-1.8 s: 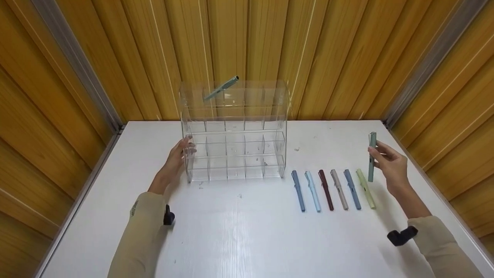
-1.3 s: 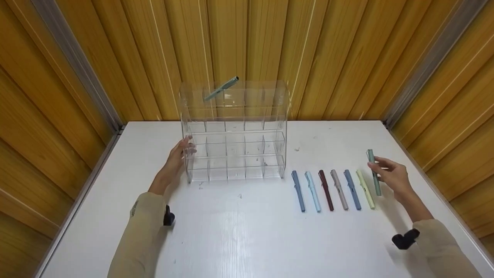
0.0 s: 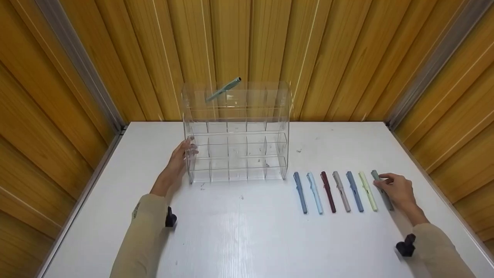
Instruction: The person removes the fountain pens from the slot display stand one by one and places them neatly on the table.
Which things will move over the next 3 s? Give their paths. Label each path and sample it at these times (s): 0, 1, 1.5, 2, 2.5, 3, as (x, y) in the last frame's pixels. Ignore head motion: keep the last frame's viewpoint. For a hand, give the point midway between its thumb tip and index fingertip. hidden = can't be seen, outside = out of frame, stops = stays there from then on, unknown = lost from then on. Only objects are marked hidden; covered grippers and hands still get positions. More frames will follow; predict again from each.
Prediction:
gray-green fountain pen: (382, 190) (373, 183) stops
right hand: (381, 182) (376, 175) (348, 165) (321, 153) (301, 130) (282, 114)

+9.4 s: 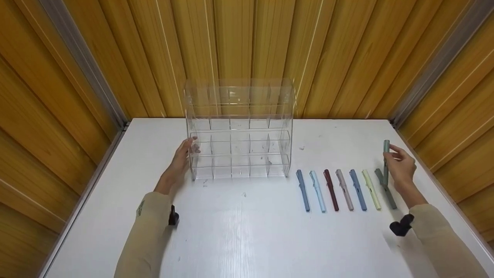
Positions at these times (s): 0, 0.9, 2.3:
light teal fountain pen: (386, 164) (399, 181) (400, 187)
right hand: (392, 151) (400, 170) (403, 176)

